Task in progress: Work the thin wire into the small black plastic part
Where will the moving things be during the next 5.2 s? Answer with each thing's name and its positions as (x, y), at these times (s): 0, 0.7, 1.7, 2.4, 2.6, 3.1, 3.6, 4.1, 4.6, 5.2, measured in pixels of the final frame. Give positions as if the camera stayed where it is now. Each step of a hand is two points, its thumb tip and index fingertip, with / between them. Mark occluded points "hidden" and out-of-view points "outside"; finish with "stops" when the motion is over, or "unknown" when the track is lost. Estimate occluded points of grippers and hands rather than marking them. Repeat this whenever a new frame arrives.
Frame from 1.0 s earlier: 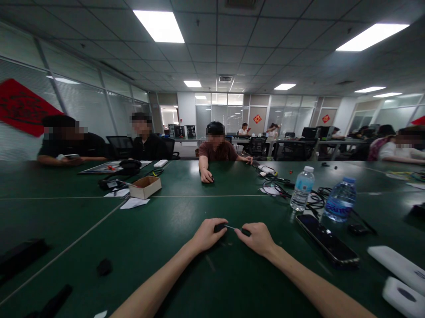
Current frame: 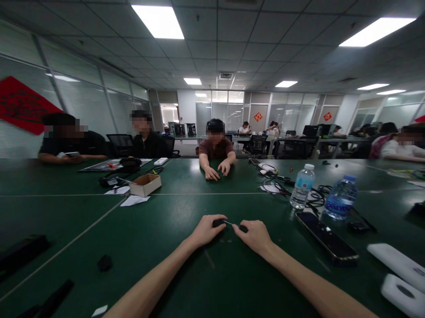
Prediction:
small black plastic part: (218, 223) (217, 224) (214, 267) (216, 262) (215, 262) (218, 263) (217, 263) (218, 267) (218, 270) (218, 264)
black-handled tool with thin metal wire tip: (241, 227) (241, 230) (250, 269) (254, 269) (254, 264) (252, 265) (251, 266) (251, 267) (253, 268) (253, 285)
left hand: (226, 225)/(229, 220) (225, 227)/(229, 222) (227, 275)/(232, 269) (227, 267)/(232, 258) (228, 268)/(233, 257) (229, 270)/(234, 254) (228, 269)/(233, 254) (227, 271)/(233, 256) (230, 275)/(235, 261) (228, 271)/(233, 258)
right hand: (236, 226)/(240, 234) (236, 228)/(239, 236) (243, 269)/(249, 277) (246, 274)/(251, 277) (247, 264)/(252, 268) (246, 267)/(250, 271) (244, 268)/(249, 272) (243, 270)/(248, 272) (247, 272)/(251, 273) (244, 289)/(251, 289)

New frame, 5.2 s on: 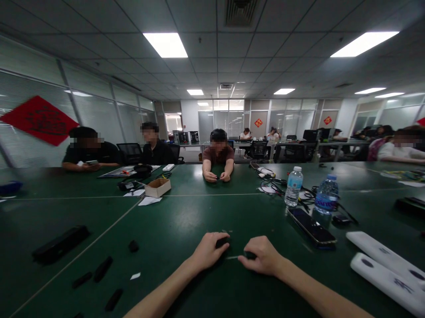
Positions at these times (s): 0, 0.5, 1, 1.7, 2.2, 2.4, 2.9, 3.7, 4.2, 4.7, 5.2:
small black plastic part: (222, 242) (218, 236) (218, 233) stops
black-handled tool with thin metal wire tip: (248, 256) (243, 243) stops
left hand: (229, 246)/(233, 238) (226, 240)/(229, 232) (219, 228)/(226, 230) (221, 231)/(222, 225) (221, 234)/(222, 230) (221, 235)/(221, 231) (222, 235)/(222, 229) (222, 236)/(225, 232) stops
right hand: (241, 258)/(246, 260) (241, 248)/(242, 244) (243, 248)/(241, 240) (240, 251)/(238, 243) (241, 250)/(238, 243) (241, 249)/(238, 240) (241, 248)/(238, 240) (241, 249)/(239, 241) (241, 247)/(238, 241) (240, 249)/(237, 243) (240, 246)/(237, 239)

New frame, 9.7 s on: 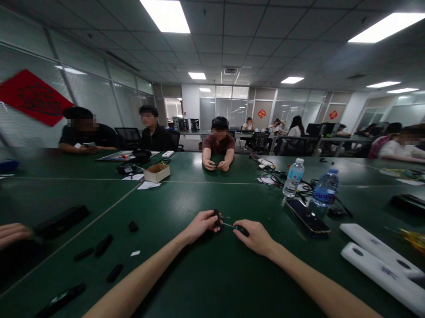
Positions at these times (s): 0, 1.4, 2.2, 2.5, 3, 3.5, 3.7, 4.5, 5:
left hand: (218, 216)/(222, 216) (220, 217)/(223, 217) (220, 218)/(223, 218) (221, 219)/(224, 218) (221, 220)/(223, 219) (222, 220)/(223, 222) (223, 223)/(224, 225) (220, 218)/(223, 218) (220, 218)/(222, 219)
right hand: (237, 232)/(233, 227) (237, 233)/(234, 228) (237, 232)/(235, 228) (238, 234)/(234, 229) (238, 233)/(234, 227) (239, 228)/(236, 223) (241, 224)/(237, 221) (238, 233)/(235, 230) (238, 232)/(235, 229)

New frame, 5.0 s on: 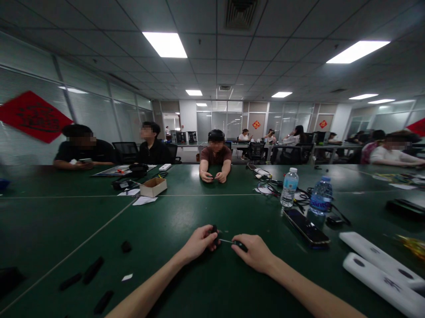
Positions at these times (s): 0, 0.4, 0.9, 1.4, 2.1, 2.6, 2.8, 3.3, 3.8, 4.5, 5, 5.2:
black-handled tool with thin metal wire tip: (238, 244) (238, 241) (239, 245) (237, 243) (237, 245) (237, 243) (237, 242) (238, 242) (238, 243) (238, 243) (238, 243) (242, 233)
right hand: (236, 247)/(233, 244) (237, 241)/(234, 238) (236, 246)/(234, 244) (236, 247)/(233, 244) (236, 246)/(233, 244) (235, 247)/(233, 244) (235, 246)/(232, 241) (236, 245)/(233, 243) (236, 247)/(232, 243) (235, 246)/(233, 244) (235, 246)/(232, 242) (240, 235)/(236, 234)

